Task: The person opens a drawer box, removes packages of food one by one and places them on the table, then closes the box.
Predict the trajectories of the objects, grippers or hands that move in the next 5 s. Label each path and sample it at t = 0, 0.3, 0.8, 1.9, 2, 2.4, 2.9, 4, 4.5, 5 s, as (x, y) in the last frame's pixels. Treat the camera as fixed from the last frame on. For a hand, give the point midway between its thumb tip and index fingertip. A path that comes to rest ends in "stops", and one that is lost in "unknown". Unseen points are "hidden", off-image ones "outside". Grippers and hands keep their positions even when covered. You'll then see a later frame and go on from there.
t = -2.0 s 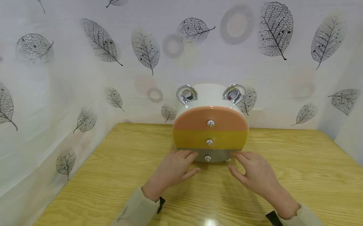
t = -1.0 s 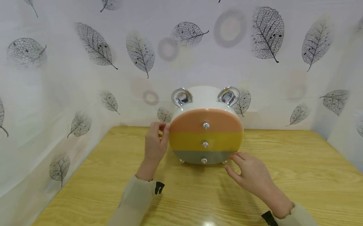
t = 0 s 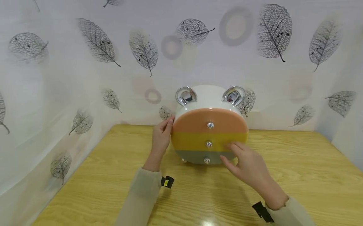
orange drawer with silver knob: (210, 122) (210, 122) (210, 122) (209, 122) (209, 122) (209, 123) (211, 124) (211, 129) (212, 131) (213, 134)
right hand: (223, 153) (217, 139) (208, 126) (208, 125) (209, 125) (209, 127) (211, 129) (213, 135) (213, 137) (214, 141)

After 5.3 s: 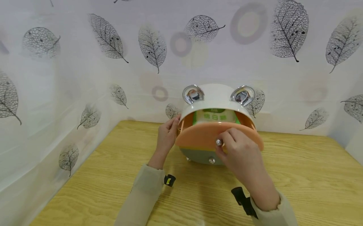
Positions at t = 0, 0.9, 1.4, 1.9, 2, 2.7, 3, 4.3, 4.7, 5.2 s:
orange drawer with silver knob: (220, 136) (219, 139) (219, 142) (219, 144) (219, 144) (219, 149) (219, 150) stops
right hand: (222, 144) (222, 147) (221, 150) (222, 153) (221, 153) (220, 159) (220, 160) (219, 158) (239, 143) (244, 133)

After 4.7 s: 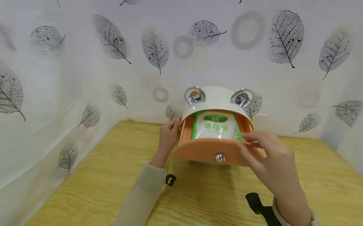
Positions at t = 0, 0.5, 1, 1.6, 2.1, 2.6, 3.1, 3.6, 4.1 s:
green and white sugar bag: (216, 127) (216, 127) (216, 127) (217, 127) (218, 124) (221, 123) (225, 121) (229, 118) (242, 114)
right hand: (241, 141) (244, 133) (239, 143) (241, 143) (237, 135) (237, 125) unknown

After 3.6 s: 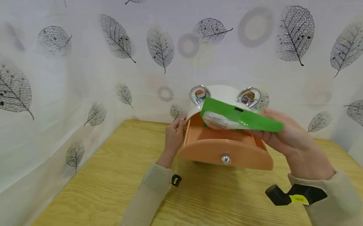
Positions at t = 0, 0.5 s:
green and white sugar bag: (237, 119) (251, 115)
right hand: (252, 117) (270, 111)

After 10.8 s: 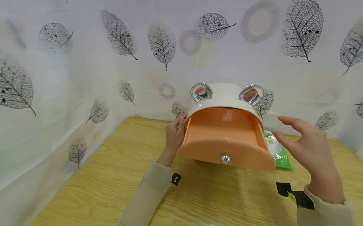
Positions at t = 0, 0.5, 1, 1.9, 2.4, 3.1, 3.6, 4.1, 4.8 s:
orange drawer with silver knob: (226, 151) (226, 151) (226, 151) (226, 151) (225, 146) (225, 133) (224, 127) (224, 122) (224, 120)
right hand: (277, 126) (275, 135) (244, 163) (226, 164) (222, 154) (223, 140) stops

